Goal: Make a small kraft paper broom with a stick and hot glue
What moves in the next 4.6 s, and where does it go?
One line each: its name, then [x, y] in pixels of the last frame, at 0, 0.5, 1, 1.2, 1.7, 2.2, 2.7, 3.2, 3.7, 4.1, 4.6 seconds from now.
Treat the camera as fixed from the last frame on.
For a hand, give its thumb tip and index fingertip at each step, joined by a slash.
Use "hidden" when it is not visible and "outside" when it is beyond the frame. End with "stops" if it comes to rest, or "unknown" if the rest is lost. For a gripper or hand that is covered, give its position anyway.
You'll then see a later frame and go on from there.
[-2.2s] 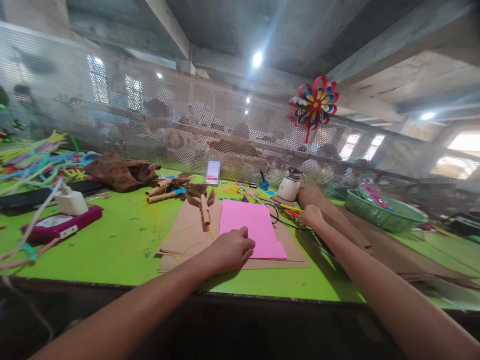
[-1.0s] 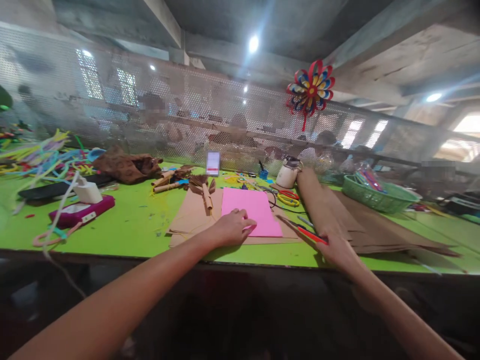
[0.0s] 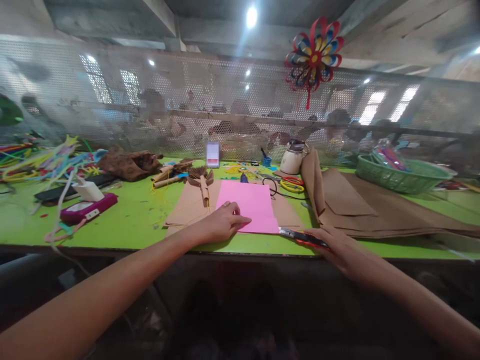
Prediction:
red-handled cutter: [303, 238] [302, 238] [303, 240] [301, 238] [303, 243] [298, 243] [290, 244] [282, 245] [289, 238] [288, 240] [290, 249]
right hand: [317, 247]/[303, 235] [314, 245]/[298, 232] [321, 249]/[304, 236] [313, 245]/[298, 233] [319, 251]/[303, 238] [311, 251]/[297, 240] [303, 252]/[289, 241] [296, 253]/[281, 240] [298, 246]/[284, 234] [297, 244]/[284, 234] [306, 256]/[290, 244]

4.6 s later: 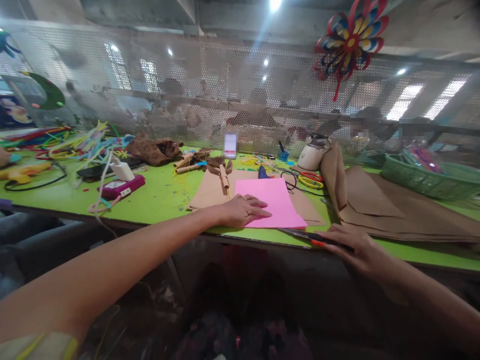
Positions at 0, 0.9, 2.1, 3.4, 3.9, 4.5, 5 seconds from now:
red-handled cutter: [312, 239] [300, 236] [275, 235] [319, 187] [319, 203] [319, 203] hidden
left hand: [262, 216]/[271, 218] [258, 214]/[268, 215] [256, 216]/[264, 213] [258, 222]/[256, 212] [254, 214]/[254, 209] [258, 231]/[256, 212] [257, 235]/[256, 208]
right hand: [328, 247]/[311, 235] [316, 245]/[301, 232] [287, 241]/[274, 230] [322, 196]/[324, 190] [284, 210]/[291, 209] [280, 225]/[282, 209] [291, 192]/[294, 198]

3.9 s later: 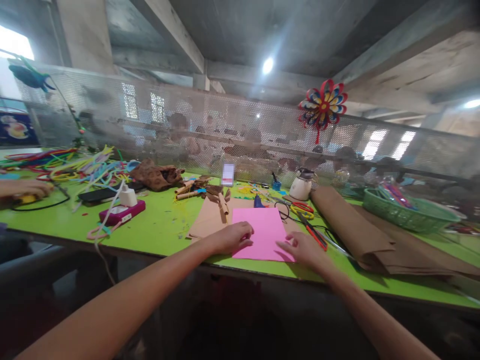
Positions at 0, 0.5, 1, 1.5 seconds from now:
large pink paper sheet: [261, 233] [260, 233] [264, 234] [273, 220]
left hand: [254, 243]/[254, 238] [258, 261]/[256, 241] [257, 265]/[255, 237] [254, 253]/[260, 235]
right hand: [282, 240]/[288, 239] [279, 255]/[280, 239] [287, 222]/[291, 228] [293, 219]/[296, 223]

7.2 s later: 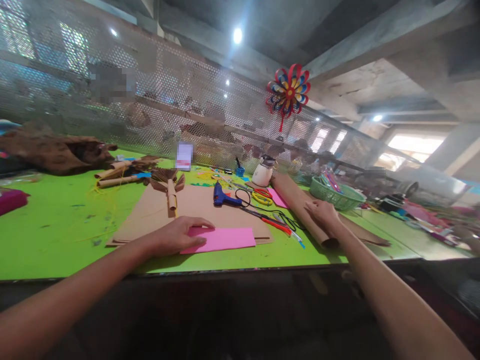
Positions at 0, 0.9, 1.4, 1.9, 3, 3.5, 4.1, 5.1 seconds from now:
folded pink paper strip: [221, 239] [219, 240] [220, 241] [221, 242] [237, 205] [233, 201] [229, 213] [224, 232]
yellow and red scissors: [261, 197] [254, 194] [301, 191] [304, 216] stops
left hand: [205, 241]/[213, 230] [202, 240]/[211, 231] [203, 241]/[212, 232] [203, 243]/[213, 230] [221, 197]/[227, 201] [212, 196]/[223, 201] [224, 208]/[226, 211] [236, 203]/[238, 211]
right hand: [307, 202]/[312, 205] [258, 199]/[254, 192] [299, 193]/[300, 184] [299, 204]/[298, 207] [252, 204]/[252, 207] [252, 198]/[249, 200] [243, 206]/[243, 206] [240, 218]/[231, 206]

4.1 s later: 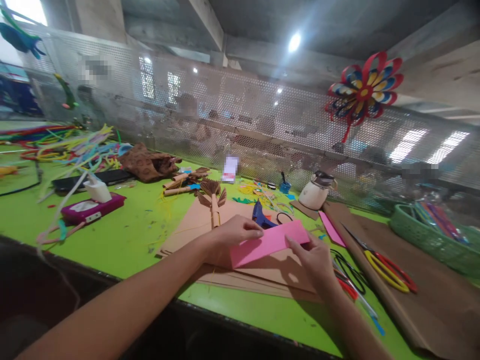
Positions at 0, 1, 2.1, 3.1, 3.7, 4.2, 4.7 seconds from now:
folded pink paper strip: [269, 243] [259, 269] [255, 269] [253, 274] [252, 261] [252, 257] [253, 251]
yellow and red scissors: [383, 266] [383, 266] [383, 266] [383, 266] [375, 261] [395, 255] [354, 306]
left hand: [263, 238]/[265, 240] [277, 238]/[279, 244] [274, 247]/[274, 248] [275, 251]/[264, 256] [271, 241]/[268, 245] [264, 233]/[266, 238] [262, 228]/[264, 232]
right hand: [286, 238]/[287, 237] [281, 253]/[271, 236] [275, 246]/[272, 249] [275, 243]/[273, 253] [380, 254]/[374, 253] [388, 254]/[388, 250] [349, 307]/[327, 287]

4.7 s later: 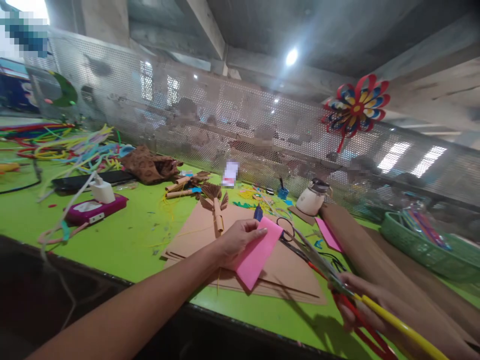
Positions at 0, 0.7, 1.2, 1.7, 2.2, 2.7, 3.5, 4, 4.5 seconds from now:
folded pink paper strip: [259, 252] [262, 260] [262, 260] [260, 265] [260, 259] [264, 258] [283, 237] [280, 229] [284, 292]
yellow and red scissors: [356, 302] [346, 300] [343, 298] [340, 295] [337, 292] [328, 273] [294, 238] [313, 233] [283, 238]
left hand: [268, 230]/[268, 235] [273, 243]/[273, 247] [273, 245]/[273, 248] [275, 250]/[274, 253] [272, 240]/[270, 242] [272, 236]/[272, 237] [267, 221]/[267, 234] [262, 218]/[260, 224] [275, 248]/[275, 251]
right hand: [351, 304]/[329, 287] [354, 323]/[331, 316] unknown

